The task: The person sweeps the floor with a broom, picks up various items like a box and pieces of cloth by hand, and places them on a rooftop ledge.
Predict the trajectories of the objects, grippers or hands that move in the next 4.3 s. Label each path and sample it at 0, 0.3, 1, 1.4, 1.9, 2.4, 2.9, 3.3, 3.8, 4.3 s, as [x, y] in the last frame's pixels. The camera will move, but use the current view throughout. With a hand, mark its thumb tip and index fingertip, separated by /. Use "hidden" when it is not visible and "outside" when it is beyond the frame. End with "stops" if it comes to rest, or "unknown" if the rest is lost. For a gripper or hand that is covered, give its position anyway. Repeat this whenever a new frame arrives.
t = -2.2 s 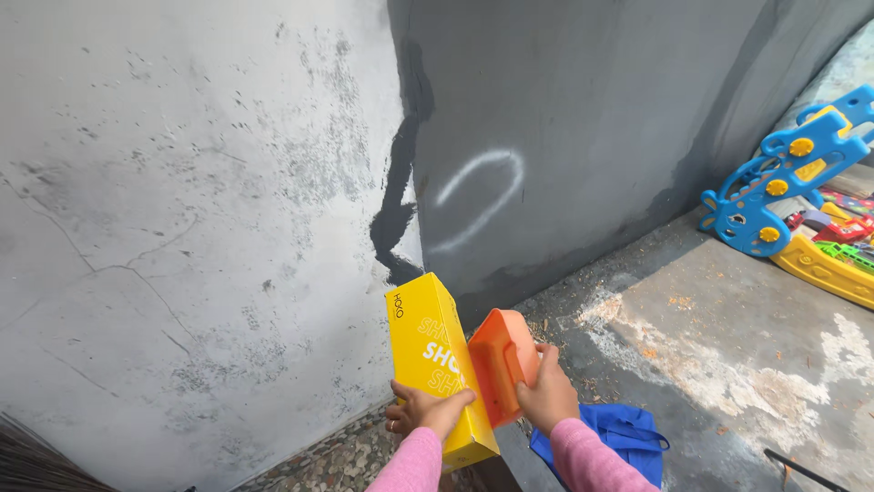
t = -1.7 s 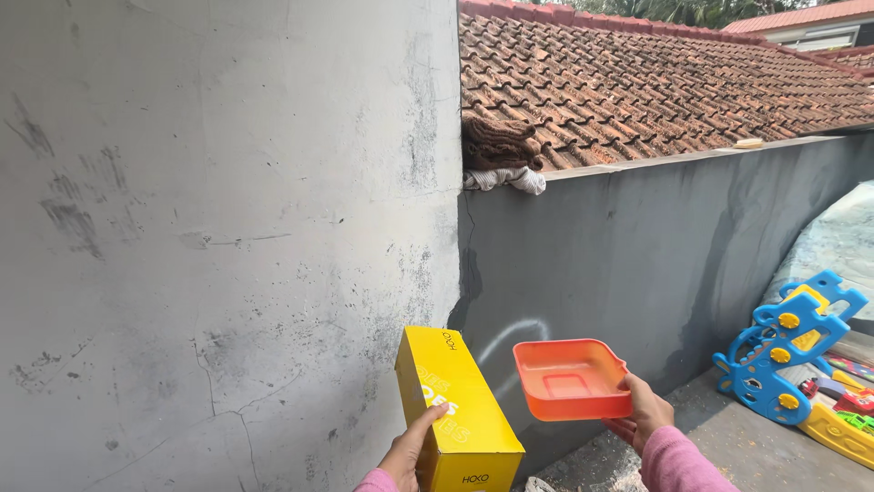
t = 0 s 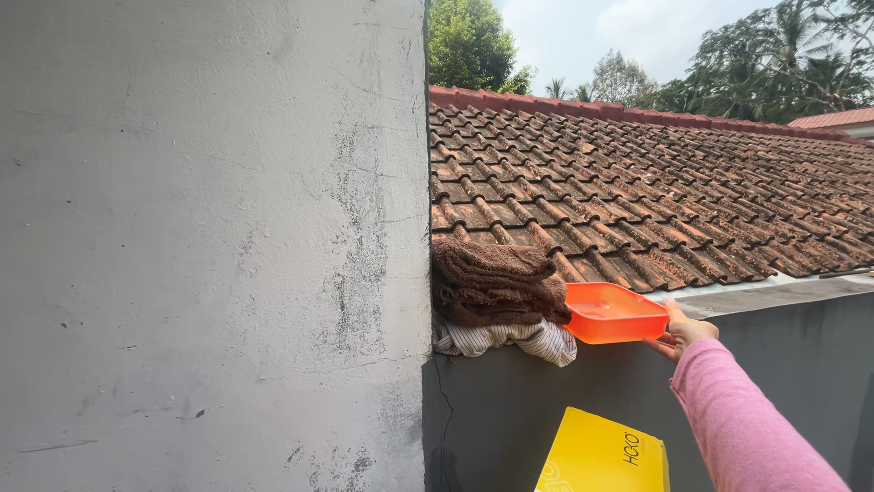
yellow shoe box: hidden [612, 463] [739, 433] [729, 337] [674, 275] [632, 290] [640, 289] [653, 295] [701, 306] [701, 306]
orange plastic container: [612, 313] [603, 316] [615, 342] stops
right hand: [667, 297]/[663, 315] [645, 298]/[643, 309] [805, 336]/[804, 368] [811, 305]/[772, 330] [671, 243]/[695, 273] [640, 252]/[614, 258] [634, 262]/[680, 288] [668, 279]/[706, 309] [687, 318]/[728, 343] outside

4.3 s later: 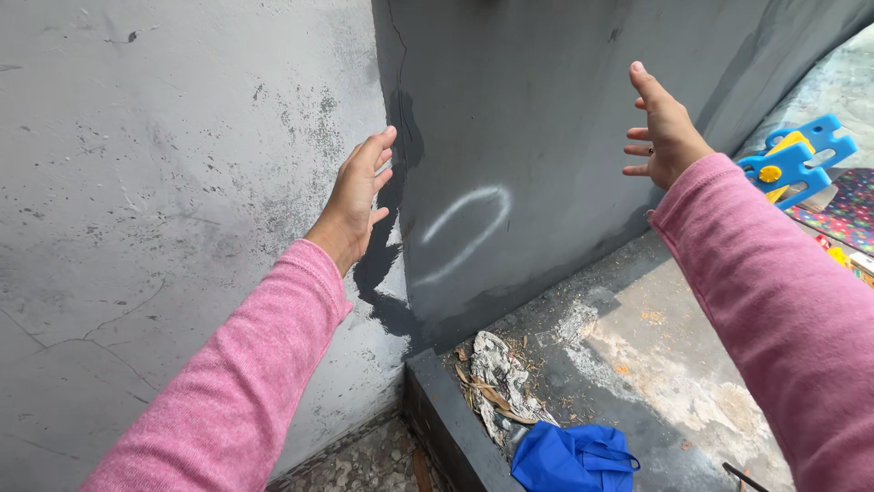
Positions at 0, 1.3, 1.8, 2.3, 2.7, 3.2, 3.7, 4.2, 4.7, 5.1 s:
patterned cloth pants: [500, 383] [505, 393] [507, 404] [558, 324] [614, 288] [652, 362] [678, 430] [677, 489] [610, 452] [631, 405]
left hand: [388, 134]/[381, 136] [439, 410]/[437, 406] [470, 379]/[463, 367] [531, 293]/[530, 287] [592, 258]/[562, 194] [511, 214]/[519, 206] [495, 261]/[504, 219] [514, 267]/[495, 263] [537, 262]/[540, 236] [580, 416]/[500, 329]
right hand: [637, 70]/[644, 100] [518, 416]/[518, 409] [523, 394]/[524, 381] [602, 360]/[599, 339] [613, 278]/[597, 246] [702, 248]/[702, 238] [715, 307]/[704, 247] [665, 253]/[684, 248] [609, 255]/[600, 235] [632, 175]/[641, 166]

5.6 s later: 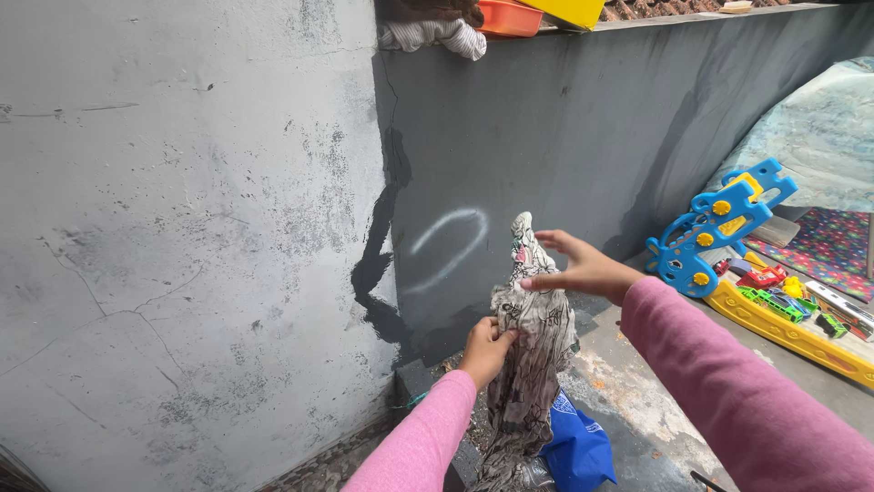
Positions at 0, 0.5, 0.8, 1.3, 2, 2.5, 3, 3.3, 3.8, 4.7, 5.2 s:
patterned cloth pants: [530, 342] [545, 374] [555, 373] [573, 343] [580, 356] [665, 428] outside outside hidden hidden hidden
left hand: [512, 330]/[509, 325] [499, 343]/[481, 355] [486, 337]/[516, 389] [512, 378]/[534, 393] [504, 337]/[535, 384] [568, 365]/[547, 398] outside outside unknown
right hand: [525, 288]/[537, 233] [562, 330]/[559, 316] [543, 338]/[548, 326] [583, 270]/[583, 251] [577, 349]/[554, 310] [669, 388]/[648, 343] outside outside unknown

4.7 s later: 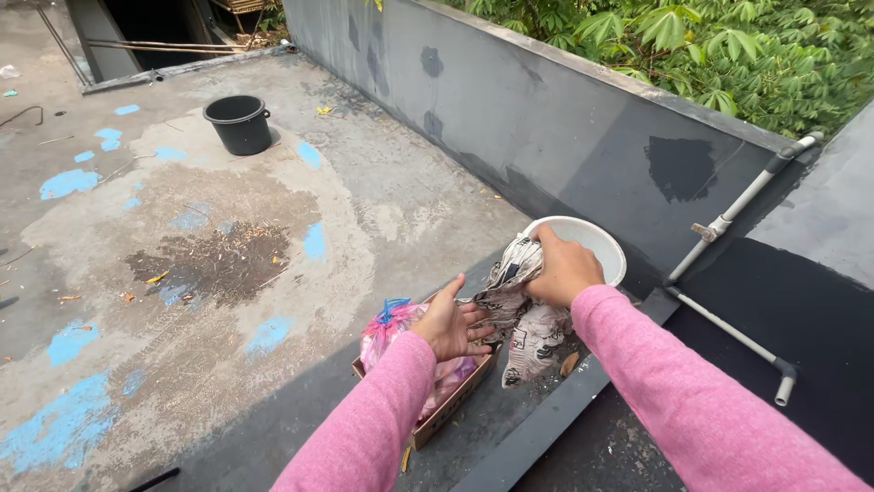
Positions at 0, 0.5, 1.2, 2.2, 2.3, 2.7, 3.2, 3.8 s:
patterned cloth pants: [526, 312] [487, 266] [467, 297] [444, 341] [444, 341] [444, 341] hidden hidden
left hand: [462, 276]/[483, 306] [441, 272]/[465, 287] [433, 355]/[434, 341] [353, 365]/[293, 351] [327, 399]/[260, 391] outside outside unknown
right hand: [533, 288]/[536, 240] [471, 310]/[469, 268] [460, 362]/[471, 327] [397, 317]/[391, 258] [373, 341]/[362, 279] outside/[197, 422] outside outside

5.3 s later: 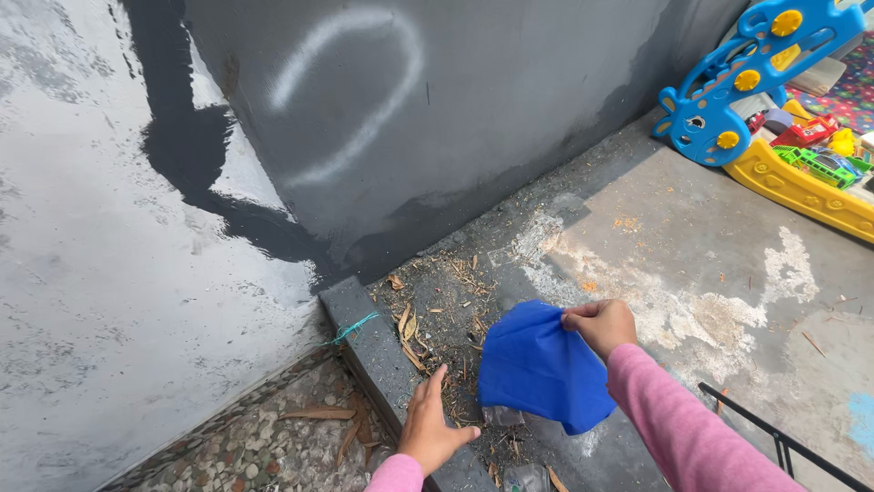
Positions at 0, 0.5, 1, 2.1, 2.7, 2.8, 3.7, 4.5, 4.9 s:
blue fabric tote bag: [544, 366] [564, 319] [556, 341] [570, 313] [586, 316] [577, 301] [563, 281] [531, 275] [523, 248]
left hand: [475, 434]/[438, 364] [563, 159]/[532, 149] [440, 38]/[415, 99] [406, 333]/[344, 166] [425, 134]/[416, 110] [397, 130]/[388, 117] [401, 171]/[315, 166] [379, 227]/[323, 216] [481, 133]/[521, 169]
right hand: [569, 322]/[569, 316] [575, 213]/[557, 141] [591, 231]/[623, 126] [656, 196]/[634, 141] [763, 230]/[724, 178] [759, 157]/[744, 142] outside/[748, 120] [704, 172]/[719, 128] [514, 129]/[539, 126]

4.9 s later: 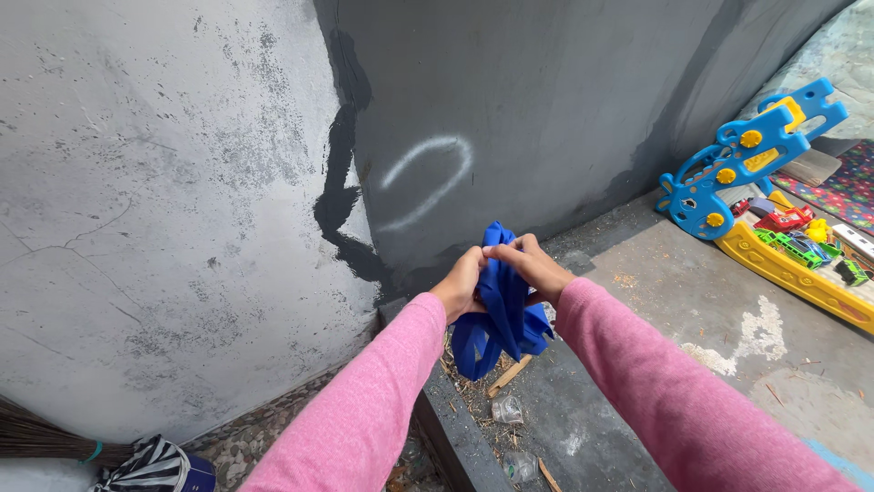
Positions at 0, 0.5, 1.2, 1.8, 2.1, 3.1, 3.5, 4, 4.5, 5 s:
blue fabric tote bag: [501, 303] [485, 284] [472, 249] [511, 9] outside outside outside outside outside outside
left hand: [484, 253]/[505, 265] [423, 235]/[470, 270] [428, 231]/[465, 248] [375, 40]/[452, 77] outside outside outside outside outside outside
right hand: [494, 257]/[513, 248] [511, 271]/[492, 259] [489, 257]/[482, 214] outside outside outside outside outside outside outside

